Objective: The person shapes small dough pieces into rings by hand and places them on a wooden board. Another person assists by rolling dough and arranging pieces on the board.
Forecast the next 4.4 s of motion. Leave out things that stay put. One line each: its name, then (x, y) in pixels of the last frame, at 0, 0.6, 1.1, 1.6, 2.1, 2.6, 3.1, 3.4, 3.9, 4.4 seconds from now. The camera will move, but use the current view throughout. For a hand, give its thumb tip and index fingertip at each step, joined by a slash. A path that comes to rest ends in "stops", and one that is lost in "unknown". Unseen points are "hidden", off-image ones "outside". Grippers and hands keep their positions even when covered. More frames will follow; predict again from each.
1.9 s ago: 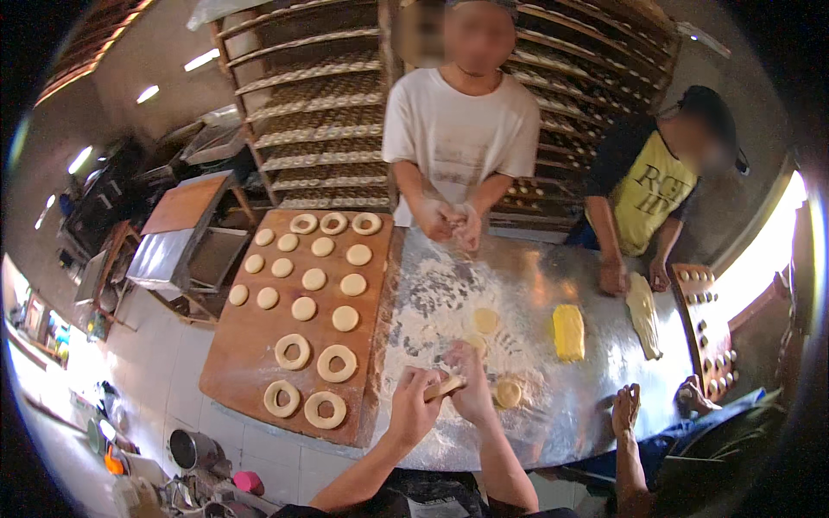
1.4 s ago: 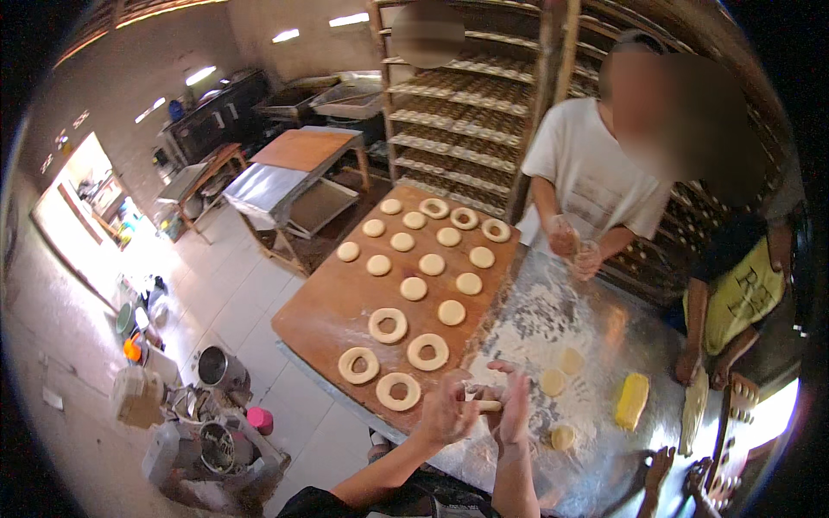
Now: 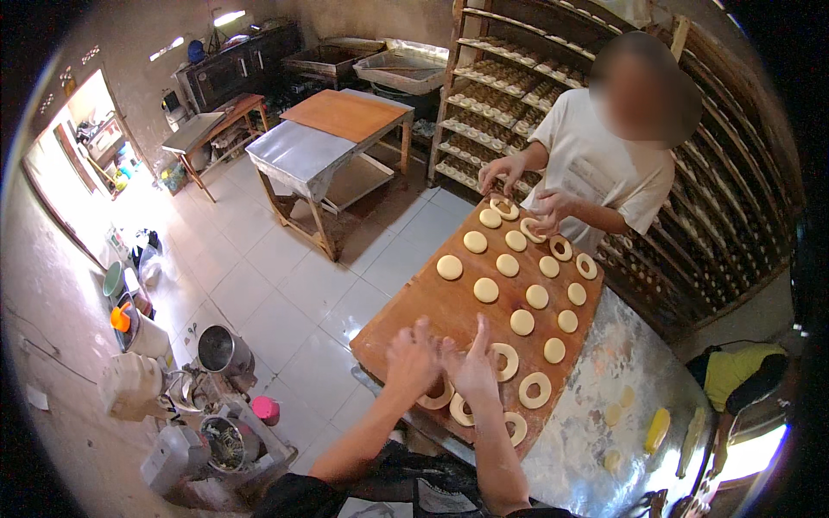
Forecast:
dough piece shaped into a ring: (444, 357) (425, 377) (413, 371) (431, 380) stops
dough piece shaped into a ring: (611, 460) (611, 460) (609, 459) (607, 458) (591, 442) (528, 427) (441, 370) (433, 348) (389, 350) (381, 344)
left hand: (439, 342)/(426, 323) (417, 378)/(412, 337) (404, 361)/(400, 331) (598, 455)/(591, 445) (576, 441)/(593, 423) (532, 418)/(529, 408) (444, 359)/(441, 361) (411, 334)/(412, 330) (380, 333)/(356, 309) (427, 349)/(421, 323)
right hand: (451, 346)/(473, 324) (431, 369)/(443, 335) (594, 451)/(607, 444) (602, 462)/(615, 456) (589, 451)/(596, 422) (540, 422)/(534, 387) (481, 360)/(453, 345) (435, 325)/(419, 313) (394, 335)/(412, 298) (510, 390)/(523, 373)

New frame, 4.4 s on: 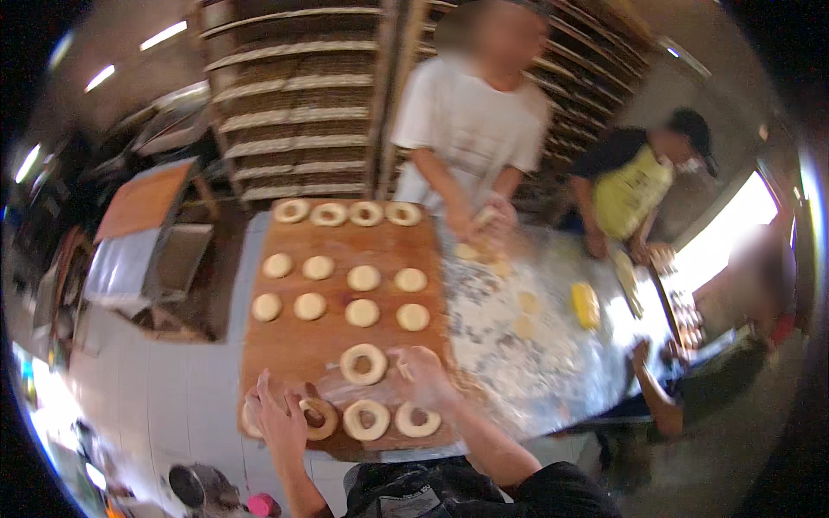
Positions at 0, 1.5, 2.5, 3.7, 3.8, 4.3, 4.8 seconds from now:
dough piece shaped into a ring: (526, 326) (426, 365) (317, 356) (312, 369) stops
dough piece shaped into a ring: (528, 302) (528, 302) (528, 302) (515, 308) (523, 319) (515, 335) (437, 372)
left hand: (293, 396)/(271, 377) (425, 371)/(416, 359) (318, 347)/(313, 340) (487, 338)/(482, 330) (511, 330)/(502, 328) (497, 344)/(497, 324) (427, 366)/(413, 351)
right hand: (400, 377)/(401, 354) (438, 360)/(411, 345) (318, 342)/(312, 326) (511, 312)/(517, 301) (518, 322)/(524, 305) (500, 319)/(499, 303) (437, 360)/(419, 345)

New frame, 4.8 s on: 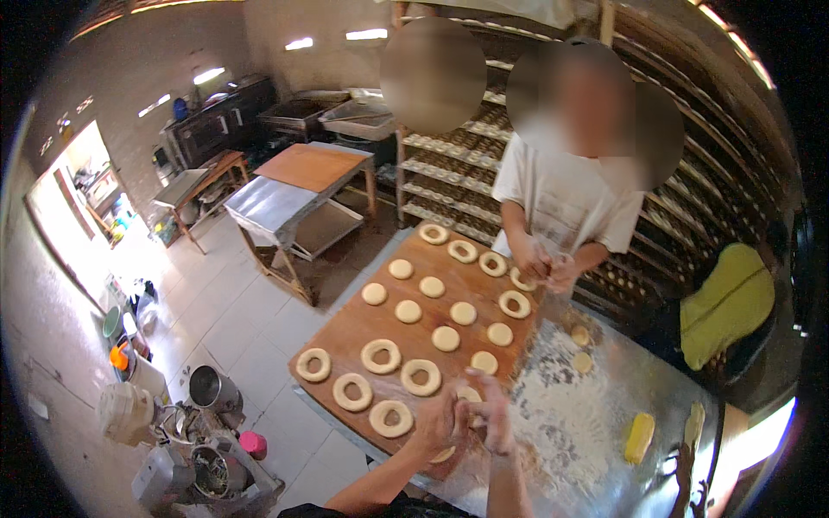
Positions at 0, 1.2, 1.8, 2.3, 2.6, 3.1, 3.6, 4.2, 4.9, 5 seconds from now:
dough piece shaped into a ring: (469, 405) (350, 320) (344, 334) stops
dough piece shaped into a ring: (408, 311) (408, 311) (408, 311) (408, 322) (544, 425) (563, 441) (557, 436) (545, 440) (425, 362) (397, 348)
dough piece shaped into a ring: (374, 294) (374, 294) (374, 294) (377, 300) (499, 387) (531, 428) stops
left hand: (467, 403)/(464, 384) (351, 314)/(352, 312) (349, 342)/(341, 311) (383, 306)/(387, 301) (498, 394)/(506, 378) (548, 447)/(545, 433) (549, 443)/(553, 428) (537, 416)/(534, 404) (420, 346)/(421, 345) (410, 336)/(410, 335)
right hand: (478, 401)/(473, 383) (385, 298)/(372, 296) (355, 337)/(369, 304) (405, 325)/(418, 315) (543, 425)/(550, 418) (558, 444)/(566, 439) (555, 425)/(579, 407) (574, 419)/(542, 401) (468, 349)/(446, 328) (424, 337)/(425, 314)

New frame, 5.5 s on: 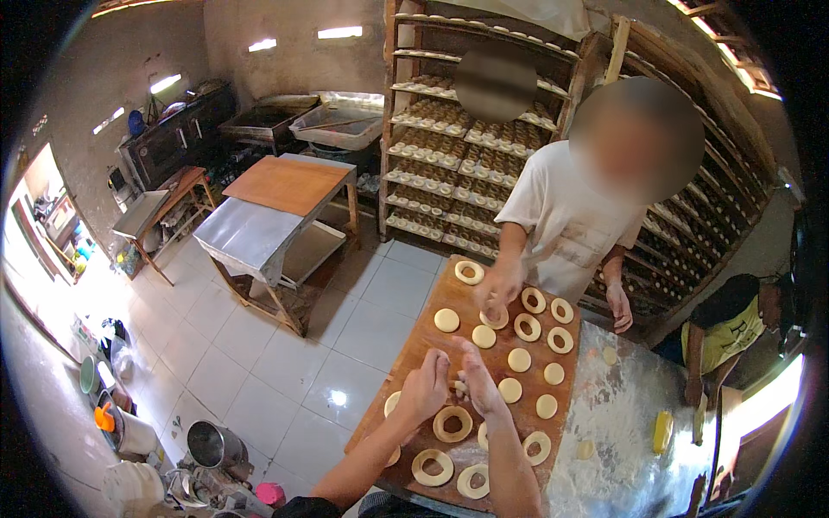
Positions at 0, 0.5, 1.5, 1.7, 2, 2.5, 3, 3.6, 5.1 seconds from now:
dough piece shaped into a ring: (459, 386) (425, 366) stops
dough piece shaped into a ring: (509, 390) (509, 390) (583, 421) (603, 425) hidden hidden hidden (606, 426) (606, 426)
dough piece shaped into a ring: (547, 405) (547, 405) (602, 429) (622, 436) (618, 442) (631, 439) (611, 451) (528, 409) (462, 381)
left hand: (445, 361)/(441, 358) (421, 364)/(405, 342) (576, 422)/(581, 410) (596, 426)/(602, 418) (599, 433)/(603, 421) (621, 447)/(631, 433) (595, 437)/(588, 426) (521, 398)/(515, 394) (444, 367)/(447, 338)
right hand: (472, 355)/(454, 349) (429, 366)/(450, 331) (591, 433)/(599, 419) (617, 438)/(626, 428) (614, 440)/(621, 433) (617, 435)/(631, 414) (629, 431)/(598, 419) (540, 403)/(521, 381) (467, 380)/(488, 346)

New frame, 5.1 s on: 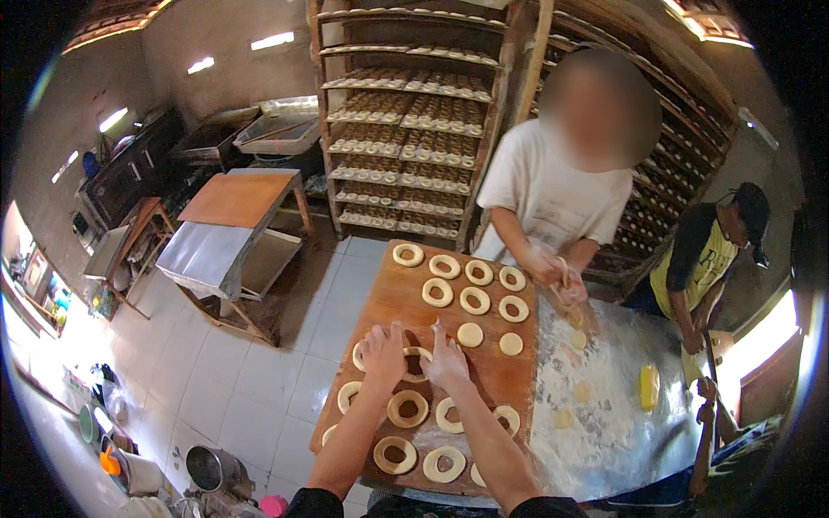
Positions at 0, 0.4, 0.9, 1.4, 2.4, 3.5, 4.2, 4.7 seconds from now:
dough piece shaped into a ring: (563, 418) (564, 418) (565, 418) (575, 414) (490, 394) (459, 369) stops
dough piece shaped into a ring: (582, 391) (582, 391) (582, 391) (582, 391) (582, 391) (582, 391) (576, 394) (599, 407)
left hand: (396, 352)/(395, 323) (396, 363)/(389, 327) (565, 424)/(555, 415) (567, 414)/(578, 392) (488, 388)/(482, 385) (441, 357)/(445, 332) (578, 402)/(570, 393) (594, 407)/(609, 386)
right hand: (421, 362)/(438, 325) (552, 399)/(562, 384) (566, 422)/(569, 409) (571, 420)/(567, 389) (509, 383)/(492, 366) (464, 370)/(487, 337) (577, 398)/(587, 388) (598, 405)/(611, 382)

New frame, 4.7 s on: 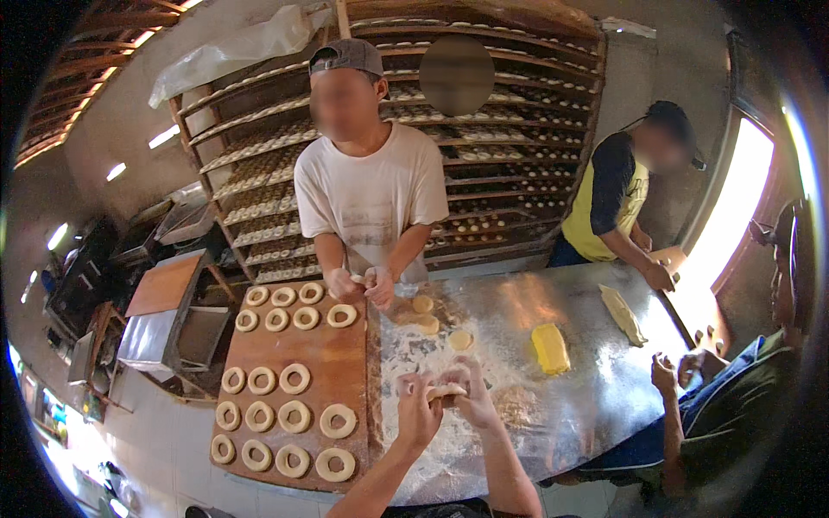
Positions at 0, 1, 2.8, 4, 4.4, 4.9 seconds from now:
dough piece shaped into a ring: (444, 391) (360, 393) (341, 384) stops
dough piece shaped into a ring: (461, 339) (461, 339) (444, 362) (441, 405) (348, 404) (261, 393)
left hand: (433, 392)/(429, 367) (354, 386)/(353, 385) (427, 372)/(422, 364) (417, 393)/(414, 386) (339, 392)/(343, 392) (258, 379)/(262, 379)
right hand: (448, 389)/(461, 360) (371, 394)/(356, 376) (448, 363)/(455, 347) (477, 373)/(435, 367) (370, 372)/(348, 373) (259, 371)/(260, 367)

